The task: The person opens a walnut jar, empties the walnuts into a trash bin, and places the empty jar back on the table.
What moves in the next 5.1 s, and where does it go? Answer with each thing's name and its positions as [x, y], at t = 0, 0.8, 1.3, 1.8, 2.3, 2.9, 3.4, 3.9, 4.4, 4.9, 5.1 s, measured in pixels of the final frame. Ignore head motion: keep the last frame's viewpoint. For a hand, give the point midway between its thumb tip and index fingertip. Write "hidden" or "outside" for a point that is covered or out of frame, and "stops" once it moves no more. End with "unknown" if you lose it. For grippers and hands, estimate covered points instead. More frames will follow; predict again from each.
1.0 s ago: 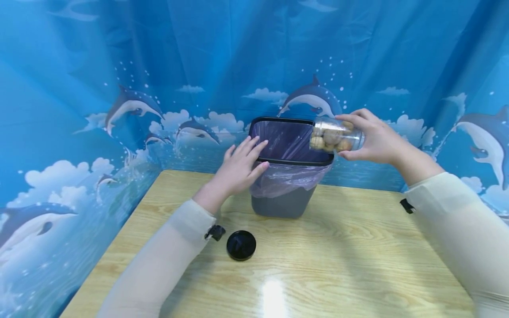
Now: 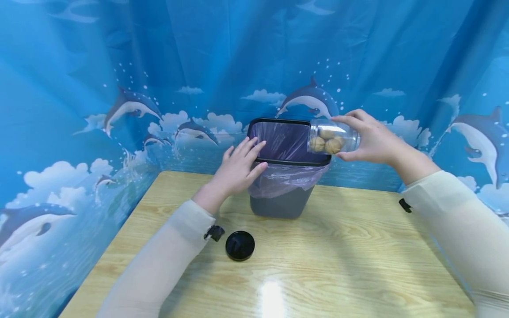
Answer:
clear plastic jar: [333, 138] [334, 138] [331, 137] [328, 138] [328, 139] [327, 139] [326, 138] [326, 129] [323, 139] [323, 123] [327, 134]
bunch of walnuts: [327, 142] [330, 140] [330, 140] [327, 141] [317, 146] [318, 148] hidden hidden hidden hidden hidden
right hand: [334, 137] [335, 137] [333, 138] [332, 139] [330, 139] [331, 139] [330, 140] [330, 134] [328, 140] [327, 126] [331, 131]

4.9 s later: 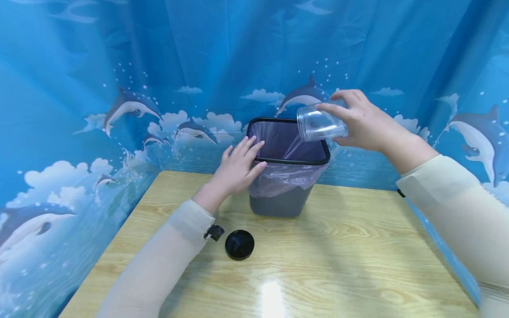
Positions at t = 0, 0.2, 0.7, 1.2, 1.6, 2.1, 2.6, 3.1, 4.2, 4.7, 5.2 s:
clear plastic jar: [322, 122] [326, 133] [327, 135] [324, 119] [322, 138] [325, 137] [324, 137] [325, 137] [334, 140] [339, 143] [343, 147]
right hand: [326, 125] [329, 130] [331, 135] [328, 125] [327, 138] [330, 138] [329, 138] [330, 139] [337, 144] [341, 148] [346, 152]

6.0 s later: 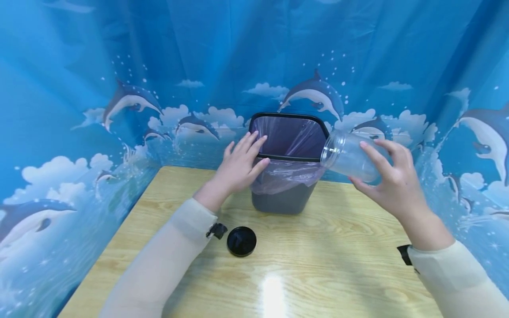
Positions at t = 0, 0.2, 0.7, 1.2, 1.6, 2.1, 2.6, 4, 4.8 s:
clear plastic jar: [351, 156] [350, 160] [345, 171] [341, 182] [336, 190] [329, 200] [325, 204] [319, 213] [319, 216]
right hand: [357, 163] [356, 168] [352, 178] [348, 189] [345, 196] [337, 204] [332, 210] [326, 220] [326, 222]

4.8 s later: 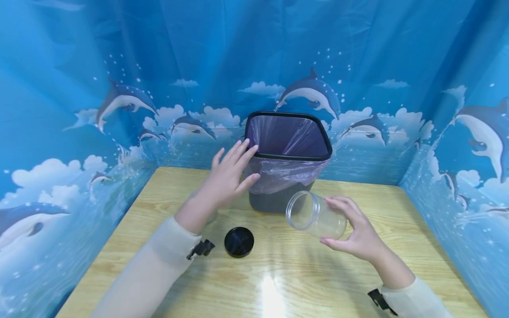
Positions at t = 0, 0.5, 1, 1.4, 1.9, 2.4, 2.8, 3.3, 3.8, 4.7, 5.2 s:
left hand: [258, 160] [256, 176] [252, 191] [249, 198] [249, 206] [247, 217] [245, 225] [241, 232] [240, 237] [239, 243] [239, 243]

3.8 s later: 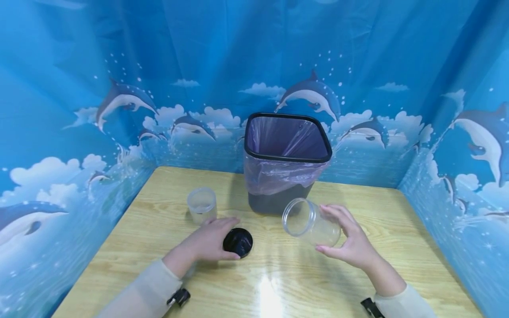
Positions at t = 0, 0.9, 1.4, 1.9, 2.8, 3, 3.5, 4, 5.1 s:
clear plastic jar: [312, 223] [311, 225] [312, 226] [313, 226] [310, 227] [308, 227] [307, 228] [304, 228] [302, 230]
black round jar lid: [238, 243] [239, 244] [239, 244] [241, 244] [244, 234] [245, 233] [250, 229] [254, 226] [259, 225]
left hand: [238, 238] [238, 243] [238, 244] [239, 245] [243, 236] [244, 234] [250, 231] [253, 226] [259, 225]
right hand: [319, 228] [319, 231] [320, 231] [320, 232] [317, 233] [316, 232] [313, 233] [311, 232] [308, 234]

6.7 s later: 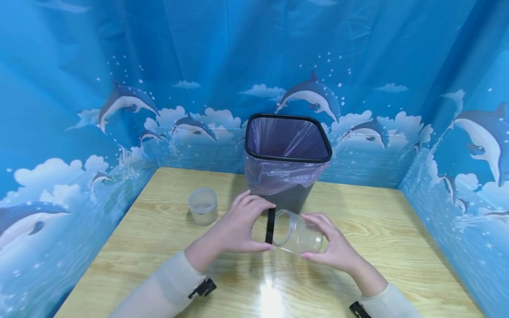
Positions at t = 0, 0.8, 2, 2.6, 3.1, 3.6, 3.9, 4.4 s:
left hand: [274, 227] [282, 231] [284, 234] [282, 231] [279, 226] [280, 228] [279, 232] [279, 234]

